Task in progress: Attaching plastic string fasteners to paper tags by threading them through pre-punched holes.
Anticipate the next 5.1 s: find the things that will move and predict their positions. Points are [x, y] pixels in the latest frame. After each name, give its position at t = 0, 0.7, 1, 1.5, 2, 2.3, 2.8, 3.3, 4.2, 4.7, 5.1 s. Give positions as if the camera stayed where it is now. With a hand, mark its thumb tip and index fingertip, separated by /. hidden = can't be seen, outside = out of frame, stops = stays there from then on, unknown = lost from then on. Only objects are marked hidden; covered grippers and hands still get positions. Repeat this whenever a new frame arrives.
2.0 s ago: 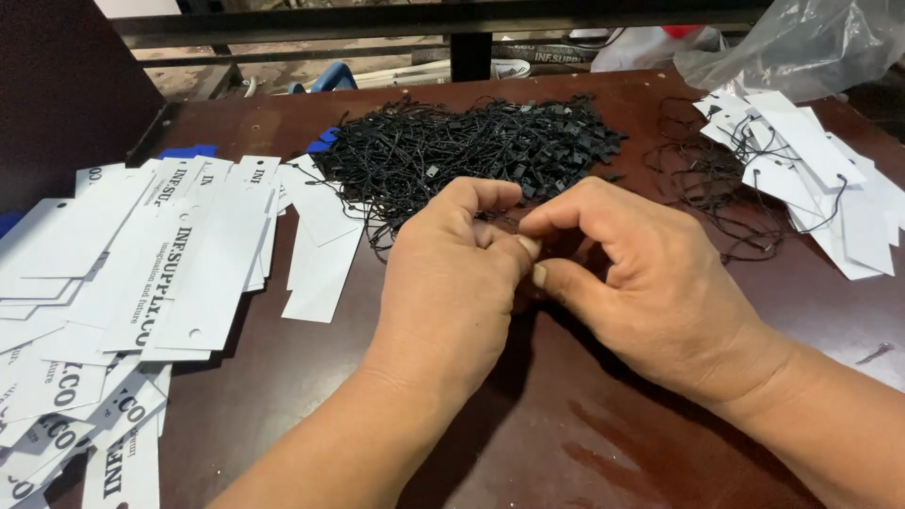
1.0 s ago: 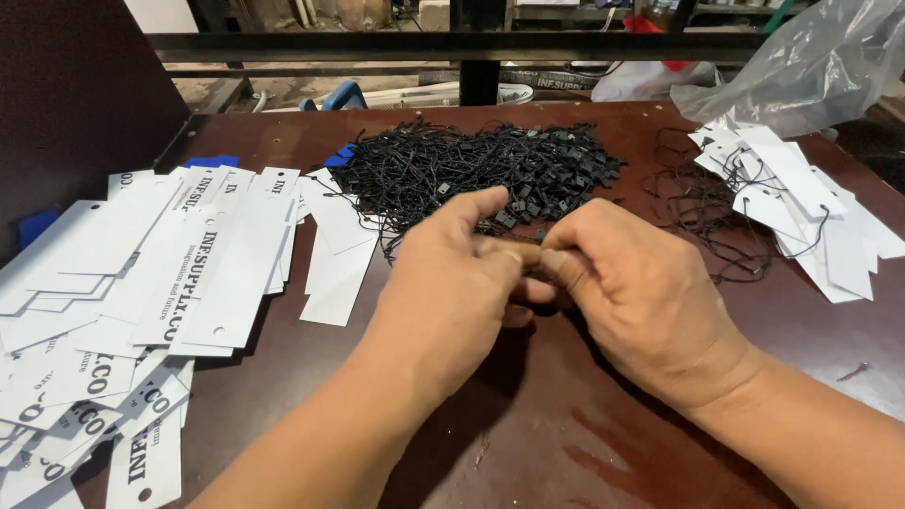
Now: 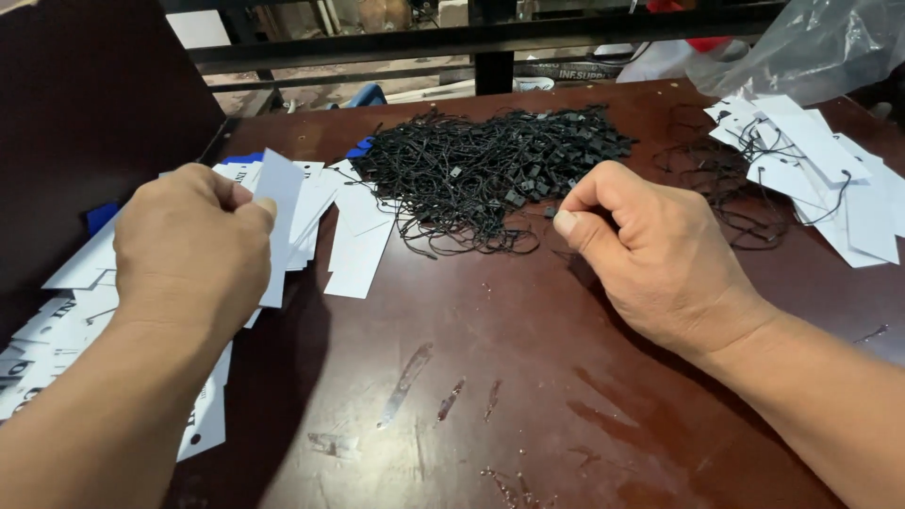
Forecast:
white paper tag: [277, 226] [467, 189] [517, 187] [538, 260] [545, 273] [550, 294] [582, 288] [620, 284] [641, 181] [782, 155] [795, 170]
black string fastener: [557, 221] [550, 224] [553, 223] [553, 206] [566, 211] [569, 215] [573, 211] [581, 209] [615, 128] [750, 122] [755, 134]
left hand: [257, 205]/[253, 219] [449, 219]/[480, 161] [494, 186]/[501, 180] [537, 237]/[559, 212] [546, 263]/[553, 193] [560, 264]/[578, 219] [563, 224]/[571, 222] [558, 218]/[564, 232] [472, 167]/[479, 186] [512, 194]/[517, 217] [482, 180]/[495, 178]
right hand: [571, 214]/[575, 233] [567, 212]/[575, 223] [572, 214]/[576, 224] [568, 205]/[570, 213] [572, 212]/[581, 232] [570, 212]/[579, 235] [569, 210]/[571, 232] [570, 207]/[571, 231] [642, 144]/[637, 130] [799, 119]/[777, 104] [758, 125]/[759, 106]

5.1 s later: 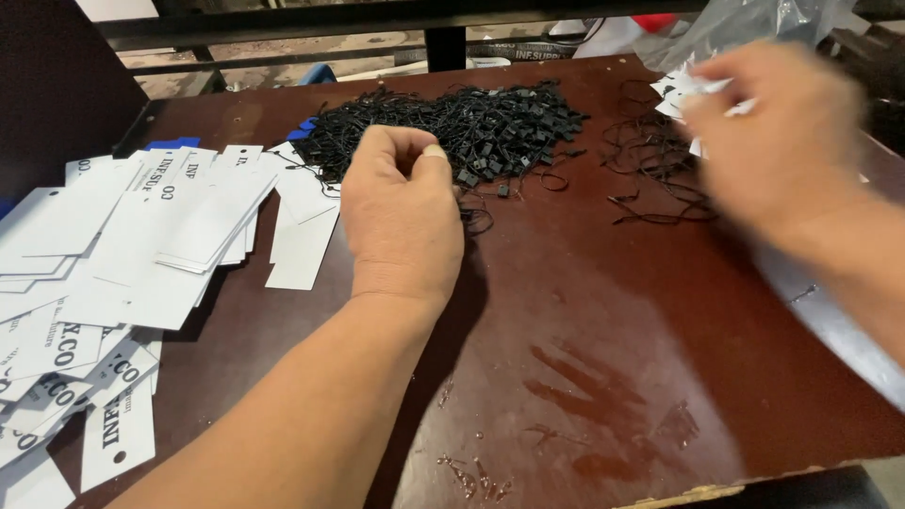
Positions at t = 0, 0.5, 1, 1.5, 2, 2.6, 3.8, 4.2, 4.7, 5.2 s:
white paper tag: [733, 141] [752, 161] stops
black string fastener: [544, 181] [508, 188] [550, 148] [511, 167] [488, 175] [489, 152] [491, 165] [540, 161] [512, 199] [501, 183]
left hand: [427, 159]/[441, 156] [448, 166]/[458, 159] [485, 169]/[490, 151] [508, 183]/[511, 191] [475, 163]/[476, 183] [441, 154]/[433, 136] [490, 170]/[491, 155] [478, 180]/[495, 172] [477, 171]/[496, 152] [483, 183]/[488, 109]
right hand: [699, 98]/[700, 79] [521, 187]/[507, 165] [563, 136]/[553, 153] [518, 167]/[514, 176] [543, 149]/[533, 119] [539, 133]/[523, 128] [528, 189]/[499, 175] [620, 113]/[599, 132] [549, 149]/[530, 122] [507, 199]/[492, 168]

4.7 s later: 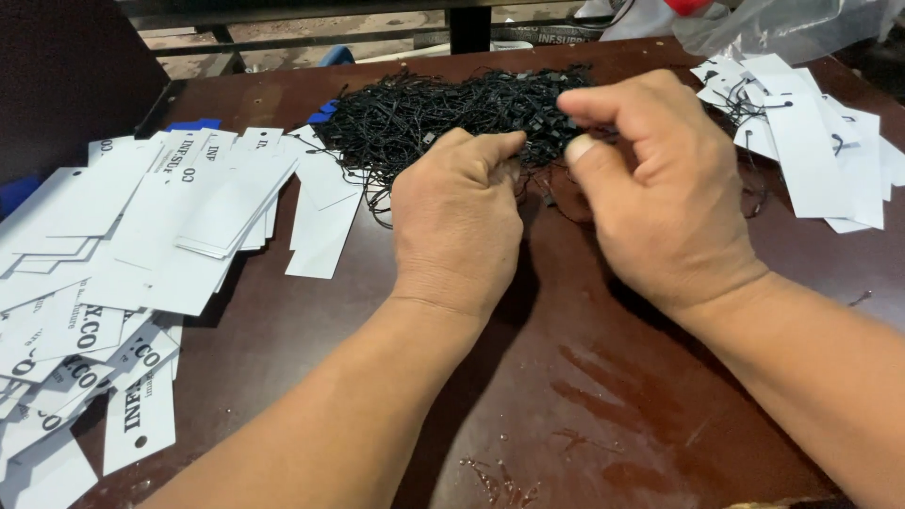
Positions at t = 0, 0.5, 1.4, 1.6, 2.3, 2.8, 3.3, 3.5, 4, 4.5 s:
white paper tag: [235, 198] [235, 198] [269, 164] [246, 161] [206, 129] [424, 178] [515, 206] [516, 215] [546, 233] [558, 238]
black string fastener: [544, 191] [536, 174] [541, 183] [538, 186] [540, 184] [540, 179] [552, 166] [550, 168] [550, 168] [554, 160]
left hand: [506, 161]/[527, 141] [514, 173]/[520, 94] [295, 175]/[221, 184] [275, 191]/[173, 155] [188, 123]/[177, 125] [385, 196]/[412, 157] [497, 200]/[521, 165] [505, 204]/[529, 176] [552, 206]/[570, 162] [564, 165]/[573, 163]
right hand: [586, 138]/[567, 108] [539, 191]/[525, 157] [556, 172]/[554, 189] [553, 177]/[555, 194] [554, 175]/[556, 194] [556, 169]/[555, 186] [564, 161]/[561, 182] [563, 164]/[559, 178] [556, 163]/[557, 186] [553, 169]/[558, 187]

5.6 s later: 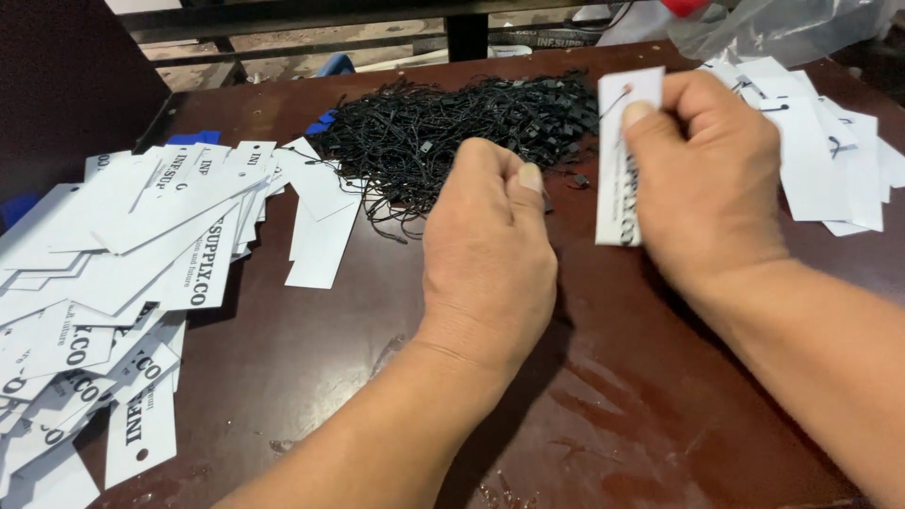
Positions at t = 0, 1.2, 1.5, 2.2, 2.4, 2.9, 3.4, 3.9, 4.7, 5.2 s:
white paper tag: [622, 158] [805, 147] stops
white paper tag: [185, 205] [185, 205] [185, 205] [185, 205] [185, 205] [185, 205] [185, 205] [185, 205] [196, 126] [200, 142]
black string fastener: [608, 110] [763, 116] stops
black string fastener: hidden [514, 206] [536, 186] [504, 72] [443, 92] [505, 162] [528, 187] [533, 211] [535, 204] [532, 203]
left hand: [523, 170]/[522, 193] [479, 177]/[484, 175] [508, 187]/[509, 178] [467, 65]/[487, 83] [422, 91]/[439, 99] [499, 144]/[479, 144] [524, 186]/[520, 167] [445, 155]/[443, 120] [191, 113]/[165, 119] [197, 137]/[167, 141]
right hand: [638, 109]/[633, 124] [527, 203]/[548, 206] [550, 182]/[570, 202] [686, 120]/[662, 106] [690, 123]/[665, 107] [556, 160]/[549, 120] [536, 207]/[523, 176] [529, 196]/[538, 200] [551, 181]/[547, 198] [550, 178]/[550, 202]

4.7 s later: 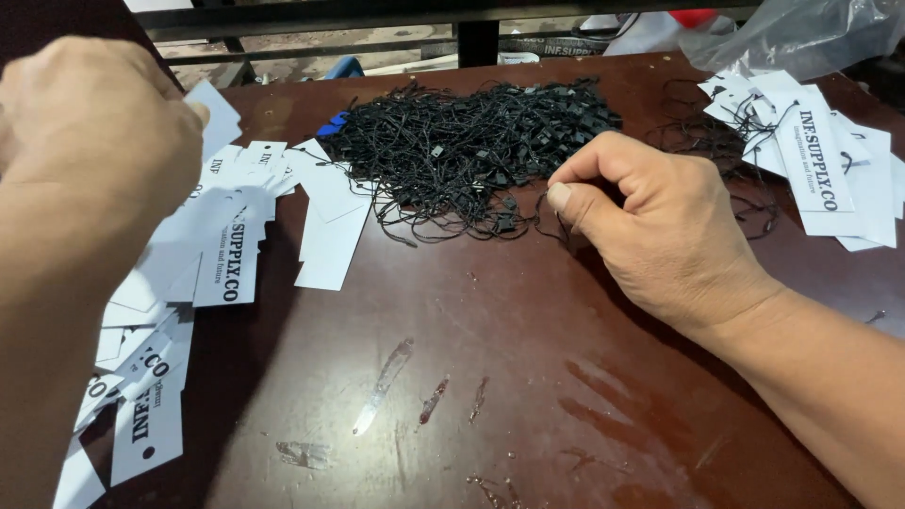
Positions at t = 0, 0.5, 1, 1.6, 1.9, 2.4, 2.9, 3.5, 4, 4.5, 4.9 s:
white paper tag: [206, 127] [210, 143] [515, 233] [577, 253] [623, 241] [714, 131] [850, 111] [841, 141] stops
black string fastener: [544, 212] [542, 211] [548, 205] [553, 195] [556, 189] [673, 112] [819, 89] [796, 94] [766, 102] stops
left hand: [201, 113]/[175, 119] [206, 137]/[176, 141] [496, 191]/[511, 182] [534, 190]/[558, 190] [541, 188]/[540, 207] [553, 193]/[546, 215] [611, 254]/[599, 261] [534, 183]/[536, 201] [403, 178]/[408, 183] [416, 183]/[419, 196] [421, 184]/[422, 195]
right hand: [561, 188]/[556, 205] [559, 186]/[559, 210] [571, 178]/[572, 189] [563, 182]/[561, 193] [576, 177]/[555, 206] [721, 78]/[719, 82] [881, 53]/[868, 58] [662, 129]/[649, 107] [541, 184]/[531, 176] [536, 184]/[542, 202] [520, 190]/[530, 190]

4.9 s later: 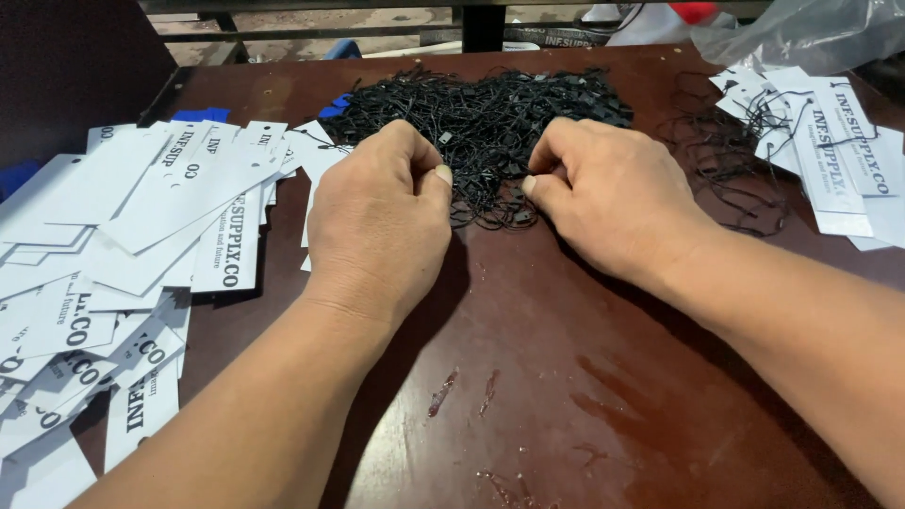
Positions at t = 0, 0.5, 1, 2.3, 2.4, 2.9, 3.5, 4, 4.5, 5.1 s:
white paper tag: [188, 198] [188, 198] [188, 198] [188, 198] [188, 198] [188, 198] [188, 198] [188, 198] [188, 198] [236, 181]
black string fastener: [527, 184] [576, 148] [590, 147] [489, 37] [517, 18] [570, 166] [534, 166] [526, 194] [549, 193] [569, 192]
left hand: [433, 171]/[433, 182] [437, 171]/[434, 186] [536, 174]/[546, 108] [461, 36]/[478, 27] [486, 40]/[463, 29] [487, 134]/[492, 152] [499, 166]/[529, 162] [510, 189]/[524, 159] [298, 183]/[238, 172] [168, 163]/[183, 167]
right hand: [534, 179]/[543, 180] [603, 132]/[587, 129] [608, 148]/[596, 123] [720, 155]/[703, 135] [731, 151]/[715, 132] [683, 164]/[655, 132] [579, 172]/[554, 141] [534, 209]/[524, 203] [556, 179]/[560, 202] [572, 164]/[575, 187]

